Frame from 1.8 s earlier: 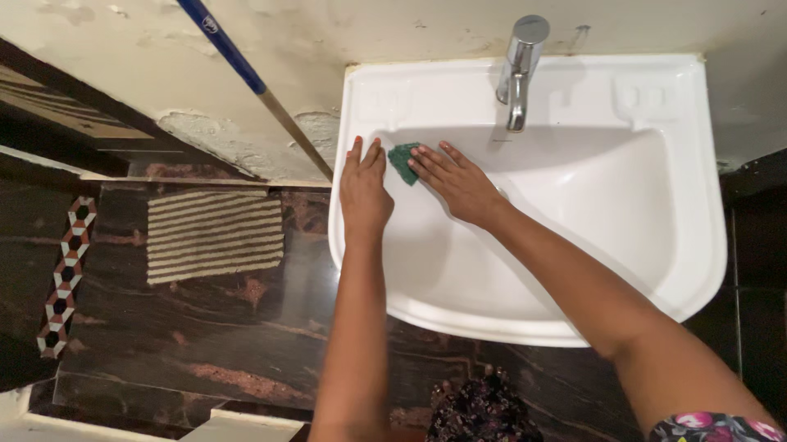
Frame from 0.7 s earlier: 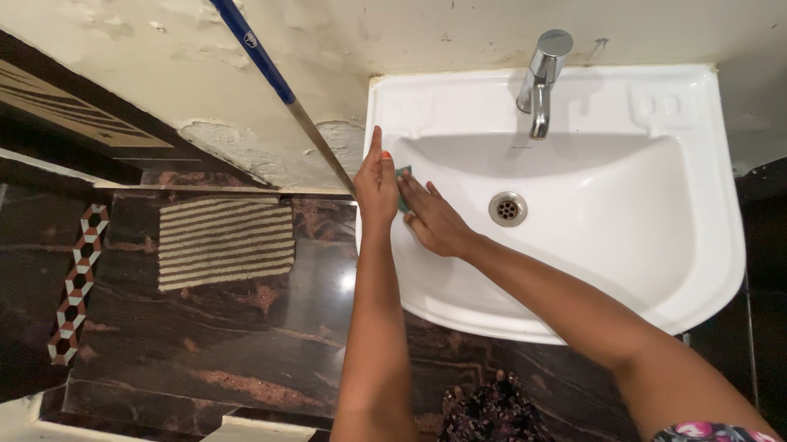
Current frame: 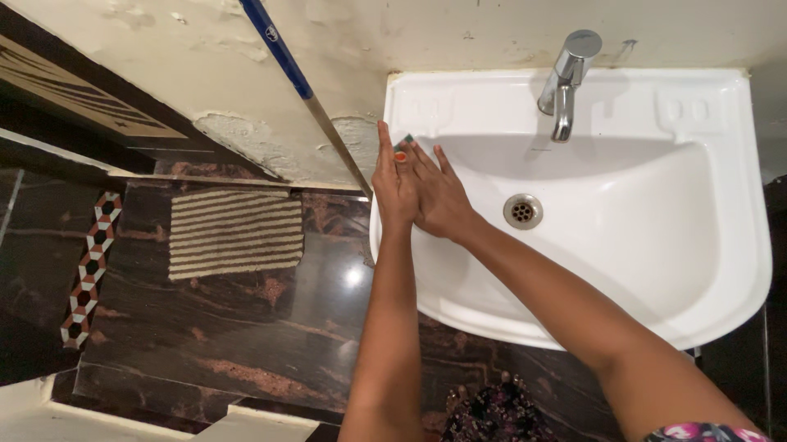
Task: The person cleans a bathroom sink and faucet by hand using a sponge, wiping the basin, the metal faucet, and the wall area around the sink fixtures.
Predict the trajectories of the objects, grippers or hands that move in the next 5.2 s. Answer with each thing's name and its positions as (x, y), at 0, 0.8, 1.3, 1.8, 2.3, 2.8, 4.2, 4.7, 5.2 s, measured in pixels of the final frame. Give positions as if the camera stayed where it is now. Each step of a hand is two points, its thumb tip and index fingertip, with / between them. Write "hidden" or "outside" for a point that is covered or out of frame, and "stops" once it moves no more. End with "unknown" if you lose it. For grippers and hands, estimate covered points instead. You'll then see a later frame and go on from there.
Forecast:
green scouring sponge: (407, 147) (406, 161) (390, 162) (398, 176) (406, 168) (417, 165) (447, 178) (455, 177) (452, 173)
left hand: (400, 150)/(379, 120) (408, 168)/(381, 143) (391, 185)/(369, 154) (401, 183)/(375, 154) (406, 181)/(387, 150) (414, 175)/(400, 146) (455, 180)/(434, 156) (445, 175)/(431, 154) (441, 170)/(430, 150)
right hand: (401, 198)/(400, 150) (405, 216)/(397, 174) (393, 197)/(389, 161) (395, 227)/(395, 179) (400, 205)/(408, 163) (418, 199)/(413, 166) (438, 212)/(444, 180) (440, 208)/(447, 178) (431, 221)/(424, 189)

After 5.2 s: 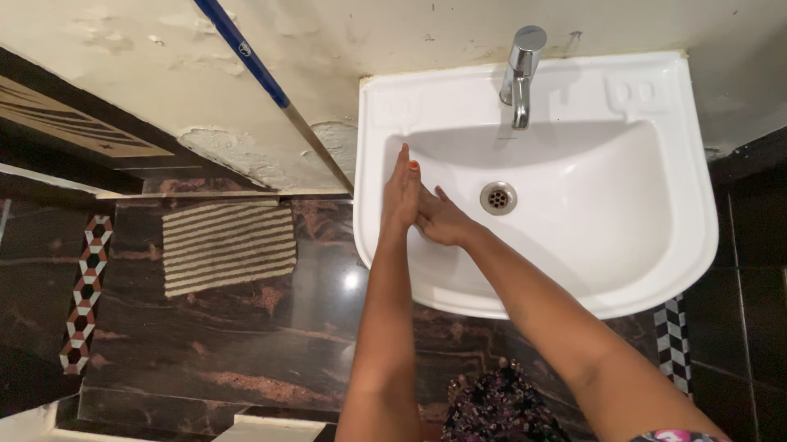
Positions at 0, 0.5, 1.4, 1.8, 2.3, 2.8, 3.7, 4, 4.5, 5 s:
green scouring sponge: (427, 167) (423, 163) (430, 172) (439, 155) (452, 145) (440, 135) (444, 136) (452, 140) (456, 145) (451, 153)
left hand: (413, 163)/(404, 146) (414, 162)/(405, 145) (396, 152)/(394, 142) (404, 154)/(401, 133) (417, 153)/(407, 136) (422, 155)/(424, 137) (423, 153)/(421, 137) (418, 153)/(414, 137) (416, 153)/(418, 138) (408, 153)/(412, 138)
right hand: (409, 213)/(401, 184) (415, 201)/(413, 171) (433, 204)/(426, 167) (452, 187)/(438, 149) (462, 176)/(452, 139) (440, 171)/(428, 138) (442, 171)/(428, 139) (461, 173)/(450, 137) (471, 170)/(458, 144) (462, 181)/(446, 149)

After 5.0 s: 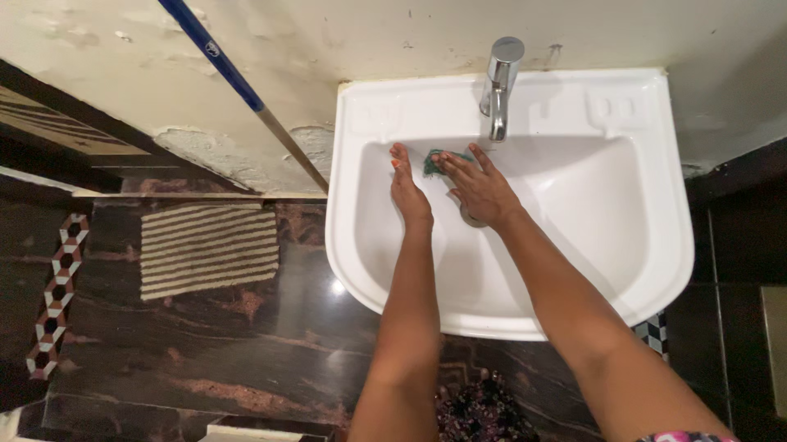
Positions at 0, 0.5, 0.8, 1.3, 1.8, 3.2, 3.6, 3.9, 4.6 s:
green scouring sponge: (440, 162) (431, 169) (431, 186) (442, 167) (453, 155) (475, 146) (479, 149) (475, 144) (496, 150)
left hand: (397, 161)/(402, 147) (398, 162)/(407, 147) (391, 159)/(398, 146) (402, 157)/(405, 144) (416, 155)/(406, 144) (452, 185)/(463, 127) (454, 187)/(464, 129) stops
right hand: (451, 191)/(435, 158) (437, 201)/(421, 173) (441, 213)/(430, 182) (455, 192)/(441, 158) (467, 183)/(455, 150) (487, 180)/(479, 142) (486, 185)/(486, 145) (477, 185)/(471, 142) (498, 189)/(501, 150)

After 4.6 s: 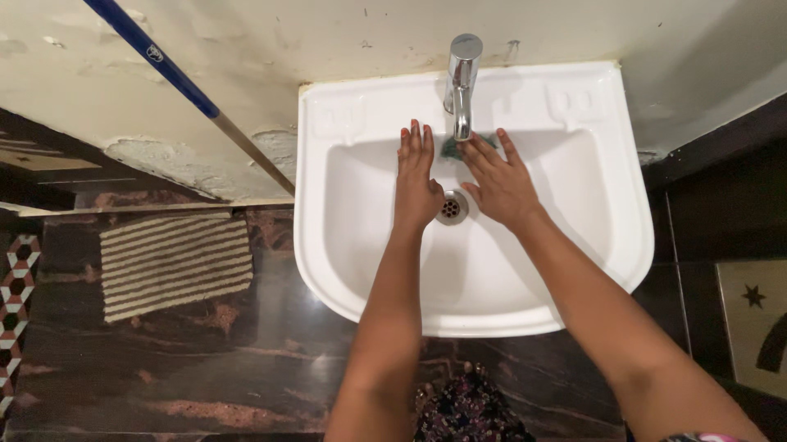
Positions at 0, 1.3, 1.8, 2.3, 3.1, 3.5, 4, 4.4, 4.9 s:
green scouring sponge: (460, 146) (477, 142) (496, 141) (494, 145) (466, 160) (481, 154) (428, 169) (463, 164) (436, 180)
left hand: (425, 183)/(428, 125) (431, 184)/(450, 131) (441, 187)/(448, 131) (445, 189)/(450, 132) (437, 192)/(448, 132) (407, 186)/(380, 133) (413, 187)/(379, 134) (413, 197)/(382, 142) (423, 212)/(403, 161)
right hand: (465, 185)/(464, 146) (502, 176)/(481, 138) (513, 186)/(496, 140) (520, 184)/(490, 145) (490, 186)/(455, 158) (509, 180)/(481, 154) (455, 195)/(425, 168) (492, 188)/(454, 163) (459, 198)/(429, 176)

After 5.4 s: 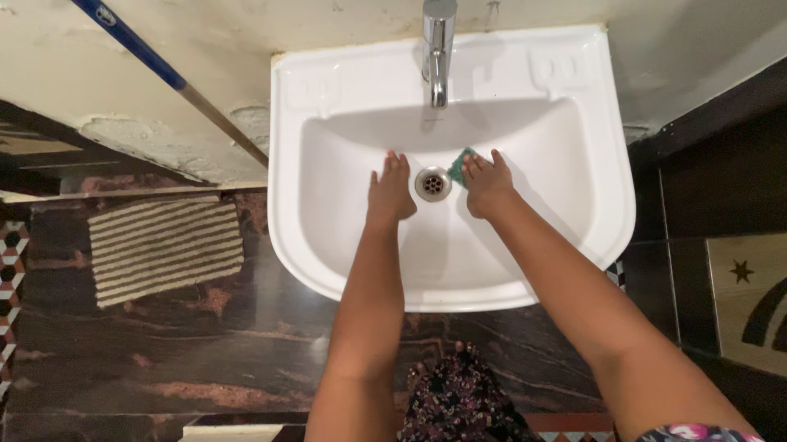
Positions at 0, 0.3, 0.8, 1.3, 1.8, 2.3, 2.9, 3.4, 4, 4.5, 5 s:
green scouring sponge: (464, 167) (457, 167) (452, 187) (435, 207) (459, 225) (489, 180) (489, 211) (480, 183) (488, 212) (502, 234) (473, 247)
left hand: (398, 200)/(399, 155) (400, 199)/(406, 160) (420, 204)/(423, 184) (417, 232)/(421, 199) (429, 242)/(441, 221) (466, 252)/(452, 214) (461, 258)/(458, 231) (466, 257)/(457, 223) (440, 241)/(458, 223) (454, 260)/(447, 259) (437, 254)/(421, 271)
right hand: (480, 193)/(464, 166) (482, 188)/(456, 164) (470, 204)/(450, 184) (461, 219)/(432, 198) (488, 241)/(455, 222) (484, 209)/(489, 174) (483, 234)/(487, 206) (474, 215)/(478, 175) (511, 229)/(487, 208) (507, 245)/(509, 243) (480, 253)/(484, 252)

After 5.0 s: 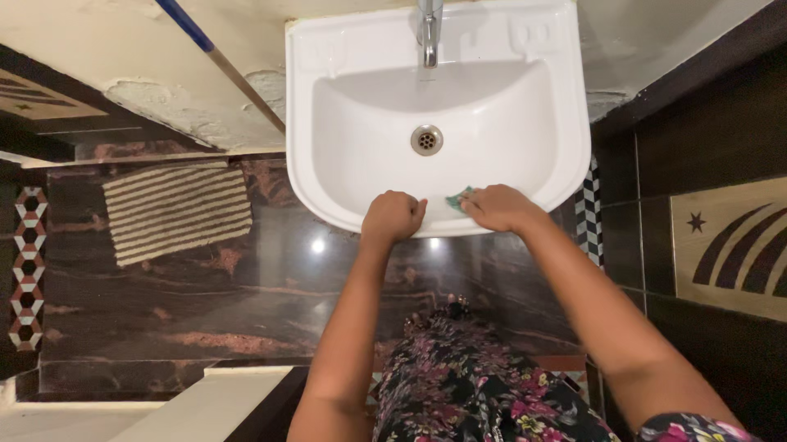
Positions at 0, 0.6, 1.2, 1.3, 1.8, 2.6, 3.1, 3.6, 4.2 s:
green scouring sponge: (459, 200) (422, 213) (398, 213) (396, 212) (457, 208) (499, 191) (435, 205) (514, 183) (404, 202)
left hand: (425, 203)/(411, 219) (413, 190)/(405, 201) (399, 228)/(393, 206) (398, 225)/(392, 205) (400, 225)/(397, 203) (401, 223)/(399, 201) (399, 220)/(397, 199) (389, 228)/(396, 197) (383, 228)/(393, 195)
right hand: (464, 204)/(469, 206) (441, 225)/(425, 217) (415, 229)/(404, 220) (413, 229)/(400, 219) (467, 212)/(460, 205) (507, 195)/(503, 191) (446, 220)/(441, 208) (512, 199)/(511, 194) (432, 219)/(407, 206)

